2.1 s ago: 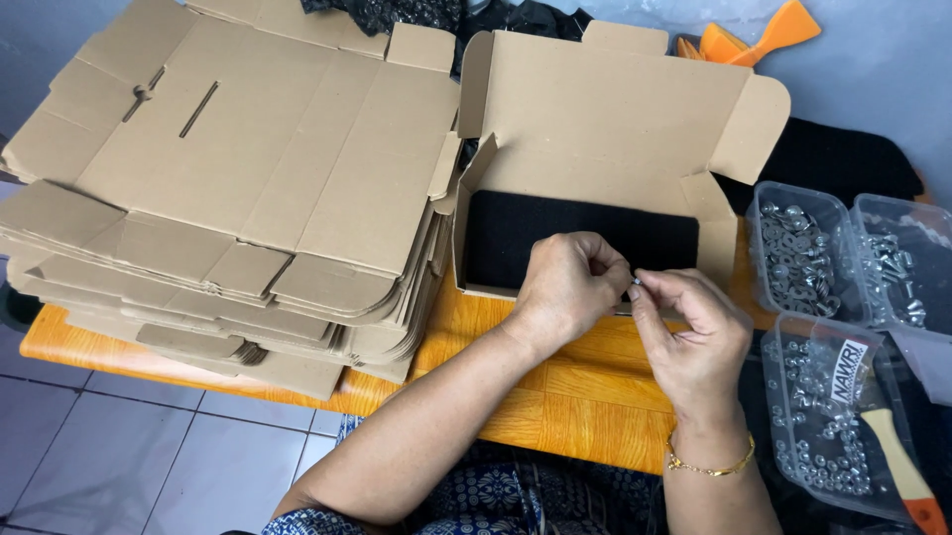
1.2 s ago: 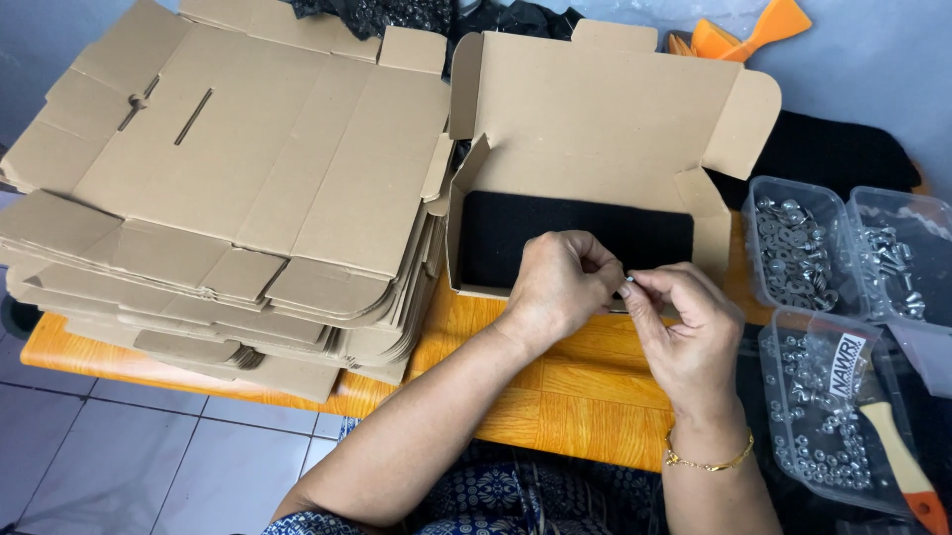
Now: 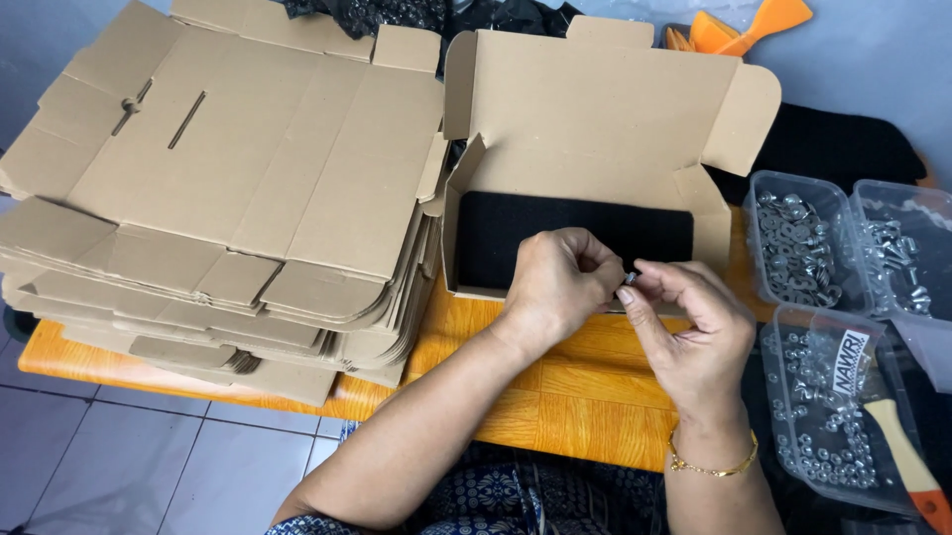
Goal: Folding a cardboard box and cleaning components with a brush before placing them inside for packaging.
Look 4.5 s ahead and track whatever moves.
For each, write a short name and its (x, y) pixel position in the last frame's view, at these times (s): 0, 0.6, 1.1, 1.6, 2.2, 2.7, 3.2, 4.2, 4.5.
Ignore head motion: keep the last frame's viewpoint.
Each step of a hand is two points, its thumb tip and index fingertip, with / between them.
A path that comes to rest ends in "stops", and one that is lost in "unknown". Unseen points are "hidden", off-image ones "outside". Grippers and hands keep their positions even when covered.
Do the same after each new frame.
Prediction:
small silver bolt: (628, 278) (628, 278) (628, 279) (628, 278) (647, 272) (638, 274) stops
left hand: (609, 269)/(617, 271) (610, 266)/(617, 272) (609, 270)/(615, 274) (616, 270)/(622, 273) (636, 276)/(644, 273) (625, 268)/(638, 266) (622, 271)/(639, 270) stops
right hand: (626, 280)/(636, 264) (627, 276)/(635, 272) (629, 279)/(631, 276) (624, 282)/(634, 262) (655, 273)/(654, 268) (651, 272)/(650, 276) (640, 276)/(645, 265) stops

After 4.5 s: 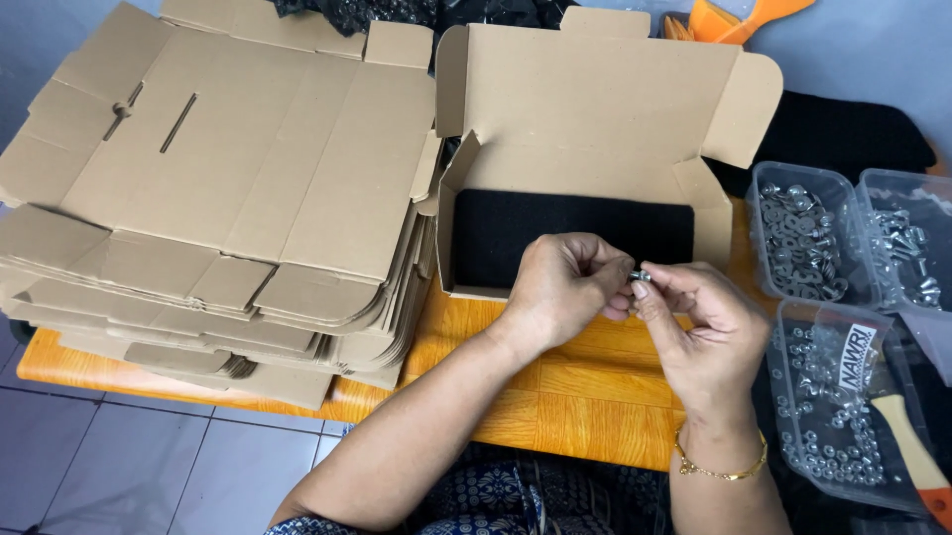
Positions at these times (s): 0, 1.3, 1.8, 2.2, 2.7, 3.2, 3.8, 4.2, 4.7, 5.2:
small silver nut: hidden hidden hidden hidden hidden hidden (828, 355) (650, 280) (641, 278) (642, 282)
right hand: (641, 279)/(648, 266) (637, 279)/(642, 266) (636, 278)/(638, 268) (672, 294)/(666, 285) (863, 404)/(848, 383) (782, 394)/(777, 366) (814, 357)/(832, 342) (653, 283)/(657, 272) (642, 278)/(644, 271) (645, 279)/(647, 273)

